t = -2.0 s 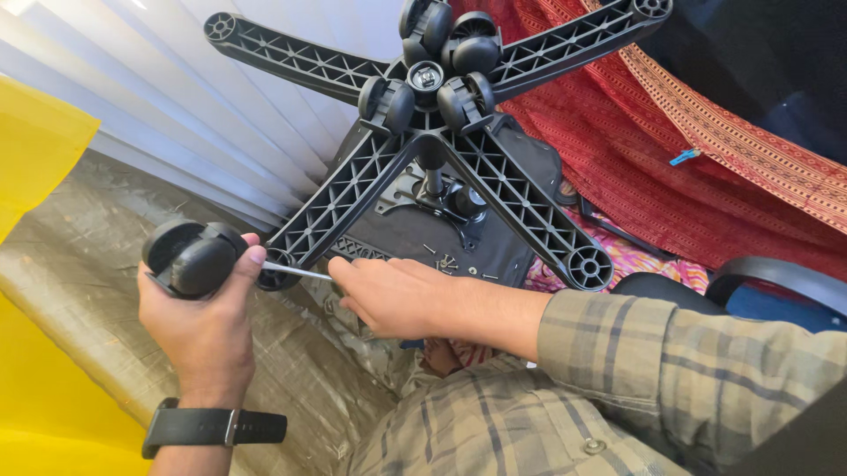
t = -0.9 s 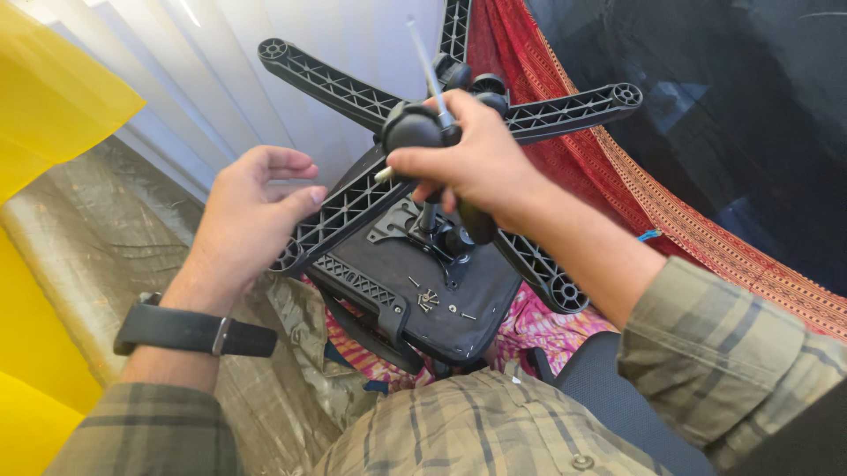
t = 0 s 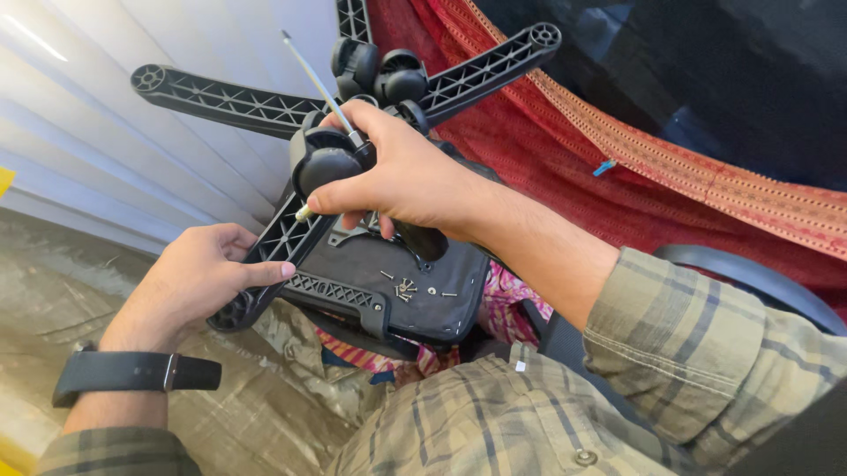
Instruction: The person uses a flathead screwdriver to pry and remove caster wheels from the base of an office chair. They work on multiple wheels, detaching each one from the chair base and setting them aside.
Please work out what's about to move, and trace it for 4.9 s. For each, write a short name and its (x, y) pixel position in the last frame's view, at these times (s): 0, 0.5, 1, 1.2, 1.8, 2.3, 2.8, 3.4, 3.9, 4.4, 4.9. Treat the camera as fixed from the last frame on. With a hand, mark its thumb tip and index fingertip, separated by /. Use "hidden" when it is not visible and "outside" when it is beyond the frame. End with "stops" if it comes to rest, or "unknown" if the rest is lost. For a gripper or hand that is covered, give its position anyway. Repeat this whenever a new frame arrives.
black caster wheel: (328, 169) (322, 191) (331, 202) (341, 195) (318, 179) (295, 193) (238, 223) (180, 265) (180, 278) (161, 292) (156, 300)
flathead screwdriver with black handle: (360, 145) (349, 164) (356, 172) (365, 164) (347, 149) (322, 163) (259, 191) (195, 233) (194, 245) (169, 260) (155, 266)
black five-arm chair base: (360, 126) (372, 124) (359, 124) (354, 127) (348, 131) (343, 129) (341, 136) (343, 140) (350, 131) (349, 136) (333, 138)
left hand: (289, 269)/(263, 257) (320, 271)/(314, 274) (390, 282)/(371, 275) (402, 280)/(387, 281) (408, 243)/(409, 247) (167, 269)/(184, 265) (187, 279)/(201, 269) (192, 288)/(208, 271) (197, 298)/(215, 286) (188, 303)/(215, 282) (132, 287)/(176, 268)
right hand: (315, 209)/(319, 141) (314, 233)/(308, 167) (334, 244)/(320, 177) (342, 238)/(329, 174) (322, 224)/(311, 167) (294, 240)/(288, 183) (241, 266)/(241, 203) (187, 303)/(180, 237) (196, 316)/(172, 240) (182, 324)/(154, 254) (185, 323)/(144, 260)

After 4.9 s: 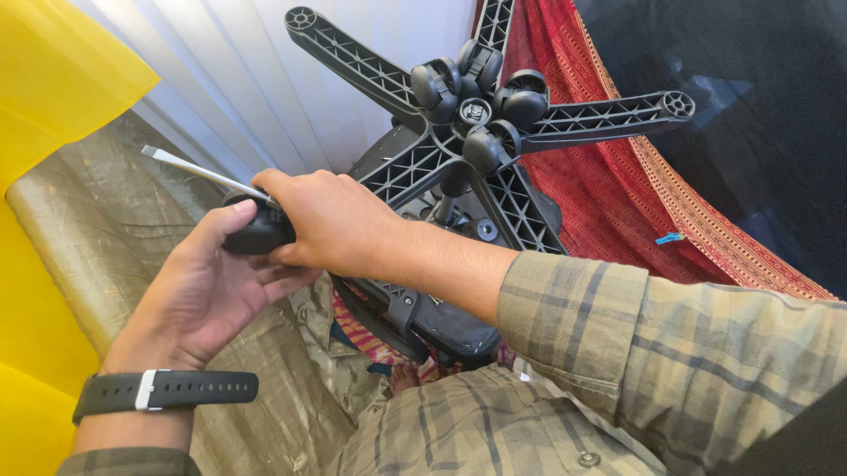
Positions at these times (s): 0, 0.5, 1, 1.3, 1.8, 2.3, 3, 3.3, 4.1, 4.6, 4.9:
black caster wheel: (257, 227) (266, 233) (262, 235) (266, 239) (265, 243) (272, 253) (272, 248) (270, 249) (274, 259) (267, 258) (260, 248)
flathead screwdriver with black handle: (265, 197) (333, 225) (347, 228) (346, 238) (323, 218) (302, 192) (314, 214) stops
left hand: (245, 209)/(279, 204) (266, 211)/(293, 207) (268, 217)/(288, 219) (277, 225)/(301, 232) (271, 219)/(300, 223) (270, 219)/(300, 225) (248, 214)/(291, 231) (247, 212)/(288, 233) (245, 225)/(290, 236) (244, 222)/(289, 226) (251, 207)/(287, 219)
right hand: (273, 256)/(257, 189) (270, 203)/(279, 234) (290, 226)/(310, 244) (293, 234)/(308, 249) (290, 222)/(293, 233) (283, 210)/(280, 218) (232, 225)/(272, 242) (248, 226)/(279, 248) (264, 235)/(282, 241) (254, 226)/(281, 239) (261, 221)/(295, 221)

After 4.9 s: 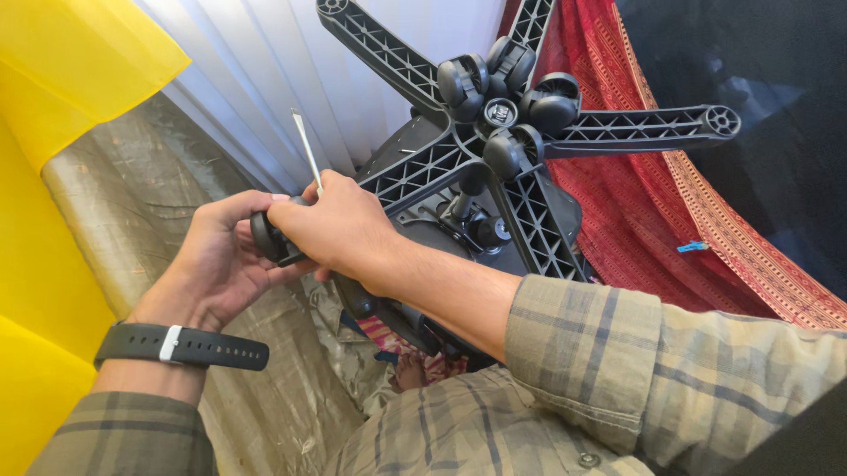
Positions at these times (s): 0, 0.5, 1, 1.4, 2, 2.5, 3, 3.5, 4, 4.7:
black caster wheel: (274, 235) (276, 234) (297, 225) (314, 244) (319, 244) (308, 244) (301, 251) (307, 245) (313, 246) (313, 252)
flathead screwdriver with black handle: (327, 209) (327, 207) (345, 194) (353, 208) (359, 214) (359, 234) (347, 208) (359, 216) (362, 216) (364, 227)
black five-arm chair base: (495, 131) (490, 127) (480, 123) (481, 122) (489, 120) (494, 124) (493, 126) (492, 123) stops
left hand: (266, 193)/(302, 208) (278, 202)/(311, 208) (284, 222)/(303, 219) (294, 221)/(315, 227) (305, 237)/(332, 233) (285, 202)/(322, 226) (286, 209)/(314, 221) (288, 204)/(317, 225) (297, 208)/(328, 235) (297, 208)/(331, 239)
right hand: (276, 208)/(309, 211) (263, 207)/(292, 231) (287, 199)/(309, 230) (308, 229)/(328, 234) (311, 228)/(326, 249) (311, 222)/(329, 256) (295, 226)/(338, 254) (298, 214)/(344, 255) (309, 217)/(337, 247) (304, 221)/(330, 258)

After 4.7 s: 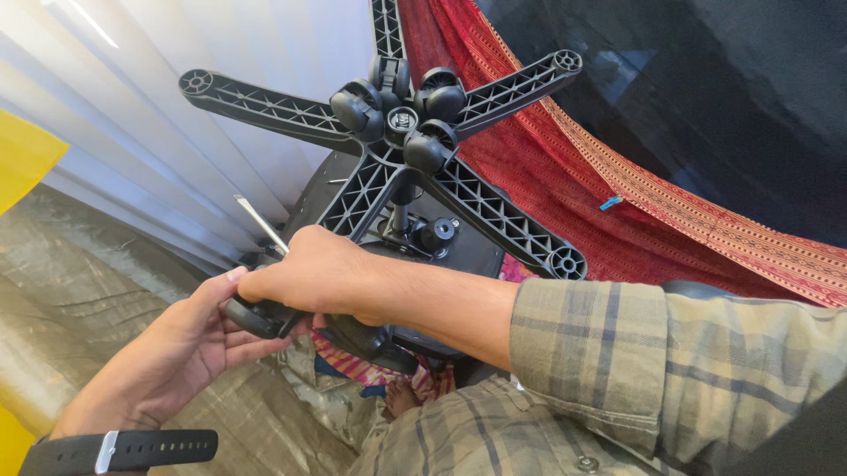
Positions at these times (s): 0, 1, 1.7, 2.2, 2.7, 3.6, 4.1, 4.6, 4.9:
black caster wheel: (259, 311) (274, 219) (287, 221) (270, 233) (256, 240) (255, 289) (253, 287) (218, 222) (281, 169)
flathead screwdriver with black handle: (304, 272) (324, 223) (333, 214) (317, 225) (307, 236) (306, 271) (309, 279) (297, 230) (358, 223)
left hand: (231, 270)/(277, 290) (366, 311)/(377, 335) (151, 188)/(165, 185) (178, 227)/(193, 226) (236, 272)/(259, 268) (217, 262)/(268, 279) (221, 254)/(262, 280) (212, 260)/(261, 273) (244, 270)/(254, 271)
right hand: (238, 285)/(278, 313) (266, 199)/(276, 223) (280, 202)/(289, 221) (257, 212)/(271, 236) (254, 216)/(256, 241) (234, 269)/(261, 281) (230, 265)/(253, 282) (212, 193)/(229, 235) (285, 142)/(265, 190)

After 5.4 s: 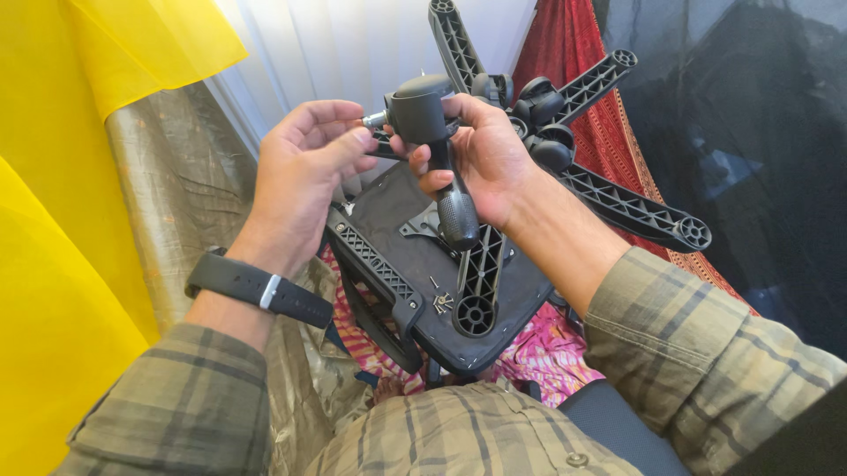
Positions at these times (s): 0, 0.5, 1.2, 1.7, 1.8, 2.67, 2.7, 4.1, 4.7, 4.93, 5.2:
black caster wheel: (421, 110) (419, 116) (472, 117) (422, 174) (403, 182) (382, 211) (382, 210) (341, 215) (336, 209) (340, 201) (337, 202)
flathead screwdriver with black handle: (446, 178) (448, 188) (491, 187) (464, 207) (451, 207) (436, 205) (435, 205) (398, 216) (397, 220) (399, 213) (403, 209)
black five-arm chair base: (510, 143) (510, 143) (516, 143) (519, 139) (520, 137) (532, 131) (532, 131) (540, 140) (548, 139) stops
left hand: (356, 136)/(353, 118) (357, 115)/(376, 146) (498, 291)/(487, 268) (386, 213)/(396, 220) (370, 195)/(381, 208) (370, 178)/(388, 192) (368, 179)/(387, 193) (336, 185)/(357, 207) (335, 148)/(366, 180) (337, 174)/(369, 189) (333, 180)/(361, 191)
right hand: (442, 98)/(396, 125) (440, 104)/(399, 129) (491, 106)/(448, 128) (429, 151)/(414, 186) (415, 161)/(402, 191) (381, 195)/(384, 205) (380, 195)/(385, 205) (354, 200)/(370, 228) (339, 186)/(354, 224) (344, 177)/(354, 204) (347, 186)/(365, 214)

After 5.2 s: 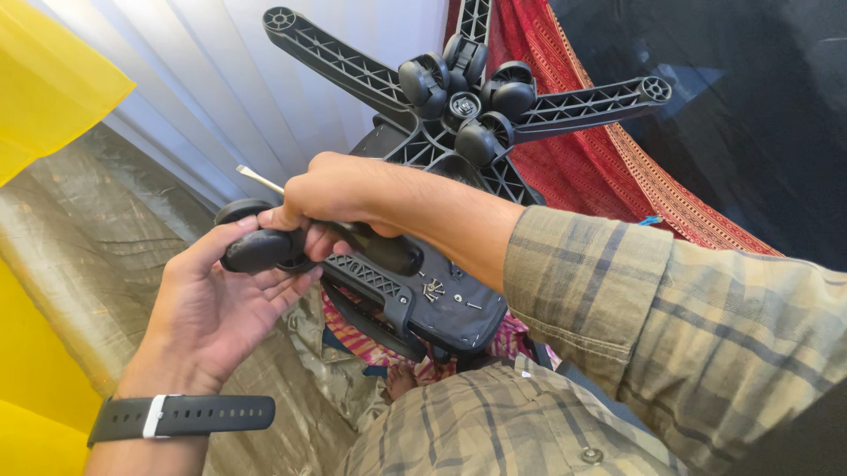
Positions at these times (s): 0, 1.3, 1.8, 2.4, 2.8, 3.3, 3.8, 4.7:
black caster wheel: (259, 239) (263, 253) (259, 236) (257, 248) (251, 249) (249, 243) (252, 211) (258, 211)
flathead screwdriver with black handle: (337, 226) (353, 220) (350, 215) (320, 230) (322, 229) (321, 231) (333, 245) (324, 241)
left hand: (242, 220)/(285, 219) (264, 234)/(290, 229) (258, 220)/(281, 224) (264, 234)/(287, 247) (254, 235)/(266, 249) (250, 235)/(270, 246) (219, 234)/(250, 243) (228, 232)/(253, 258)
right hand: (264, 221)/(298, 241) (280, 248)/(320, 248) (278, 233)/(311, 242) (291, 251)/(302, 253) (295, 249)/(305, 260) (284, 256)/(291, 255) (273, 220)/(277, 247) (269, 228)/(262, 244)

